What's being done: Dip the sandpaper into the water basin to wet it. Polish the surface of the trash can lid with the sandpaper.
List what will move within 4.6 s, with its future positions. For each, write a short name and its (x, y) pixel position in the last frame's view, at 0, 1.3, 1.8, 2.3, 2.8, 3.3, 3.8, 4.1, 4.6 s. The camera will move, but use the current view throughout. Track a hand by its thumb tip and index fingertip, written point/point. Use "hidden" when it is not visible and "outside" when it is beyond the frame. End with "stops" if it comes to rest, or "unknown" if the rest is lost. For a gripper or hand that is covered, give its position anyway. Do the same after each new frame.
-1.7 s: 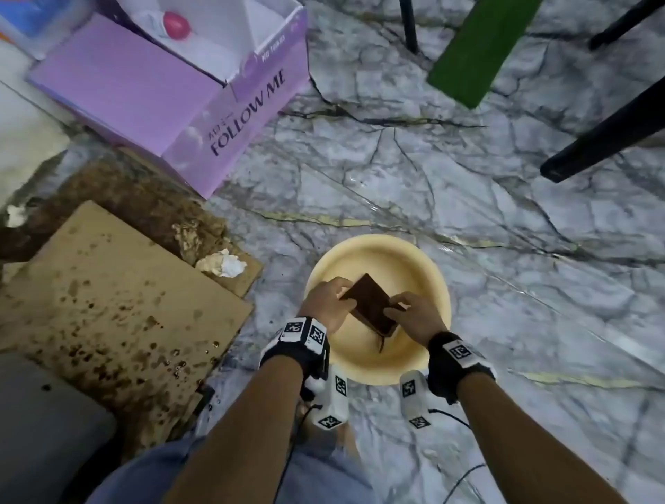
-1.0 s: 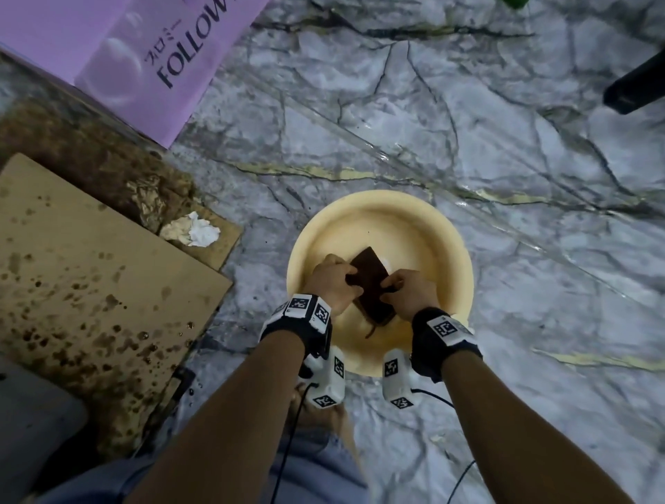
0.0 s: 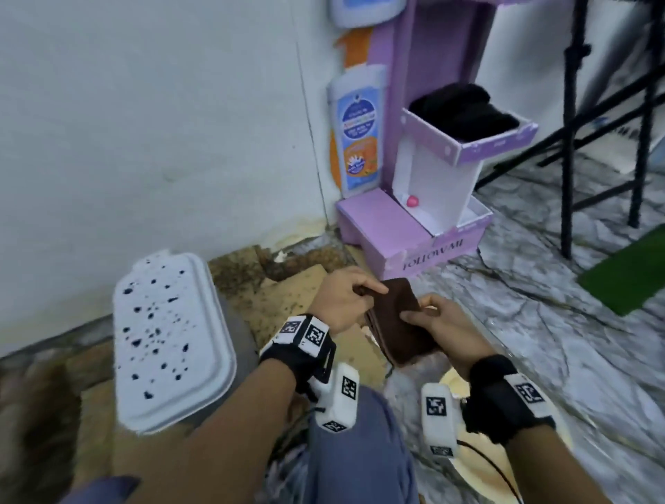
dark brown folded sandpaper: (398, 320) (167, 352) (175, 324) (167, 346) (163, 307) (172, 319) (166, 279) (166, 295) (163, 270)
grey trash can with white lid: (177, 343) (156, 339) (162, 339) (159, 340) (162, 339) (168, 338) (172, 336) stops
left hand: (365, 301)/(386, 293) (119, 349)/(112, 334) (125, 349)/(113, 333) (123, 348)/(115, 330) (121, 348)/(113, 329) (125, 317)/(116, 304) stops
right hand: (400, 315)/(412, 311) (156, 365)/(165, 325) (169, 331)/(168, 300) (165, 368)/(161, 327) (163, 322)/(153, 291) (171, 332)/(163, 298) (163, 292)/(156, 266) (164, 311)/(156, 281) (161, 279)/(152, 256)

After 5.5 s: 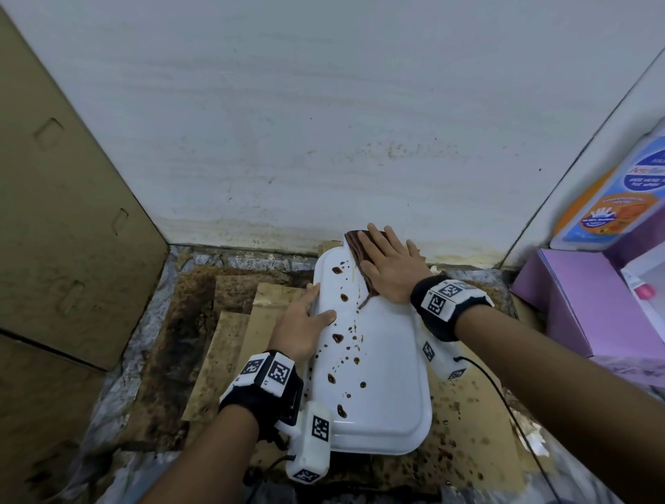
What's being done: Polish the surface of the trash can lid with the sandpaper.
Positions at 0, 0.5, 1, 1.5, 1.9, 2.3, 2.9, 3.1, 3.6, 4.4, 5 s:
dark brown folded sandpaper: (368, 255) (361, 279) (349, 275) (344, 261) (351, 289) (369, 333) (343, 394) (340, 368) (343, 398) (330, 387) (332, 355)
grey trash can with white lid: (369, 347) (370, 349) (368, 349) (368, 347) (368, 350) (368, 355) (362, 365) stops
left hand: (334, 305)/(321, 280) (334, 306)/(324, 281) (333, 307)/(321, 280) (332, 308)/(318, 281) (333, 311)/(321, 284) (323, 331)/(303, 305) (311, 390)/(310, 359) (320, 398)/(317, 362) (324, 399)/(322, 359) (301, 375)/(318, 378) (299, 378)/(312, 364)
right hand: (363, 260)/(361, 232) (361, 291)/(347, 259) (350, 295)/(335, 265) (342, 266)/(331, 239) (346, 307)/(333, 273) (361, 351)/(352, 309) (326, 433)/(324, 365) (327, 399)/(322, 339) (344, 441)/(325, 375) (316, 432)/(310, 369) (316, 387)/(315, 333)

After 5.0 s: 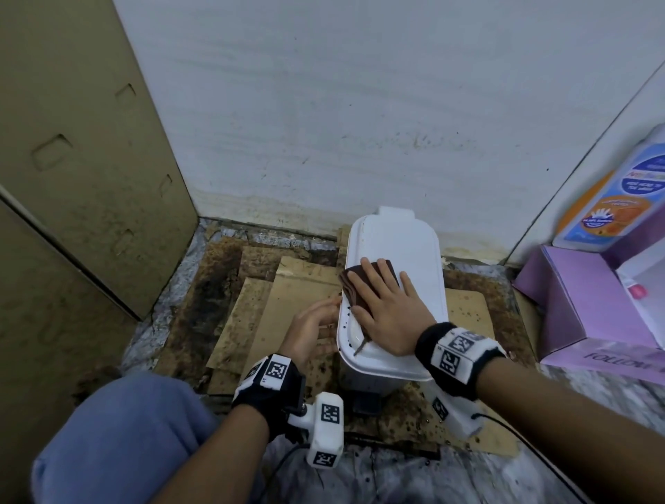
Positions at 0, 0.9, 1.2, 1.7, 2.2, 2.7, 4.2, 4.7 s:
dark brown folded sandpaper: (367, 285) (366, 223) (364, 233) (368, 221) (361, 260) (357, 305) (361, 314) (357, 301)
left hand: (336, 304)/(346, 297) (351, 274)/(349, 267) (352, 279)/(350, 267) (349, 283)/(348, 270) (344, 285)/(348, 273) (333, 317)/(346, 321) (325, 308)/(345, 321) (340, 319)/(349, 319)
right hand: (354, 305)/(351, 271) (359, 230)/(354, 210) (357, 249)/(349, 231) (361, 224)/(356, 208) (355, 280)/(342, 263) (350, 337)/(345, 316) (347, 347)/(345, 314) (347, 315)/(346, 279)

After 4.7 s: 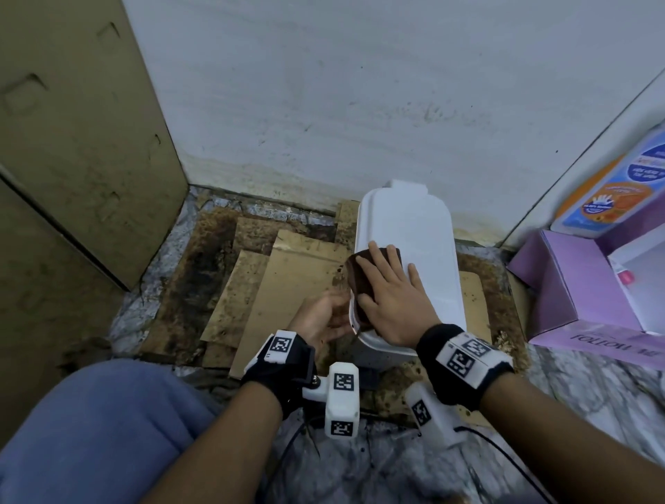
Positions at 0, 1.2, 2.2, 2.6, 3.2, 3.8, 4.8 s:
dark brown folded sandpaper: (370, 276) (366, 282) (371, 280) (374, 240) (383, 259) (377, 276) (374, 272)
left hand: (350, 295)/(359, 295) (329, 273)/(352, 294) (335, 260)/(366, 283) (338, 259)/(367, 281) (339, 261)/(366, 281) (344, 276)/(360, 286) (354, 304)/(363, 295)
right hand: (360, 291)/(359, 253) (346, 317)/(350, 295) (366, 312)/(353, 285) (367, 253)/(360, 224) (377, 263)/(372, 255) (381, 305)/(364, 293) (371, 288)/(358, 286)

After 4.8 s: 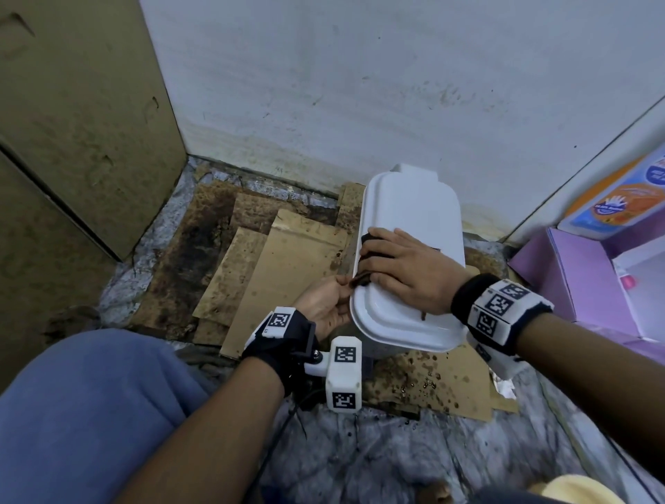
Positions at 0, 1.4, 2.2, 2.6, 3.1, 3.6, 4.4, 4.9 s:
dark brown folded sandpaper: (376, 260) (394, 299) (394, 294) (395, 228) (404, 313) (376, 258) (371, 281) (483, 287)
left hand: (353, 291)/(363, 283) (349, 284)/(359, 283) (352, 289)/(356, 287) (353, 291)/(357, 287) (350, 291)/(355, 285) (341, 275)/(357, 286) (339, 267)/(354, 283) (336, 250)/(343, 258)
right hand: (372, 276)/(359, 273) (361, 315)/(358, 278) (358, 309)/(360, 267) (364, 240)/(369, 207) (381, 352)/(361, 322) (360, 261)/(362, 245) (353, 297)/(348, 282) (486, 253)/(486, 247)

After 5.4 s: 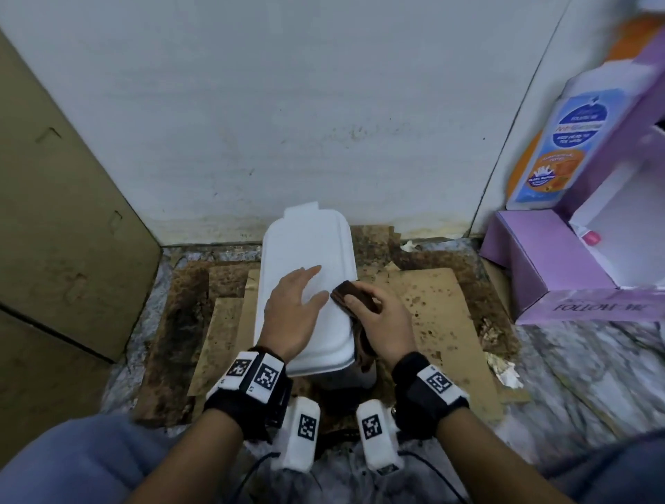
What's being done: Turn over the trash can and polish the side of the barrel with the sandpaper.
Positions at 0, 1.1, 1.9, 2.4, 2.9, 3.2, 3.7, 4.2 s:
dark brown folded sandpaper: (354, 301) (291, 315) (308, 322) (285, 312) (312, 317) (287, 324) (351, 337) (327, 333)
grey trash can with white lid: (311, 295) (296, 301) (292, 303) (290, 300) (290, 301) (290, 300) (286, 303) (288, 305)
left hand: (324, 285)/(319, 262) (263, 288)/(248, 259) (256, 291)/(243, 262) (255, 290)/(242, 262) (256, 290)/(243, 261) (255, 290)/(241, 262) (249, 294)/(238, 264) (246, 293)/(236, 264)
right hand: (347, 295)/(349, 284) (291, 323)/(297, 295) (310, 328)/(315, 306) (278, 330)/(276, 302) (312, 321)/(322, 300) (288, 334)/(293, 307) (348, 341)/(355, 327) (328, 341)/(332, 320)

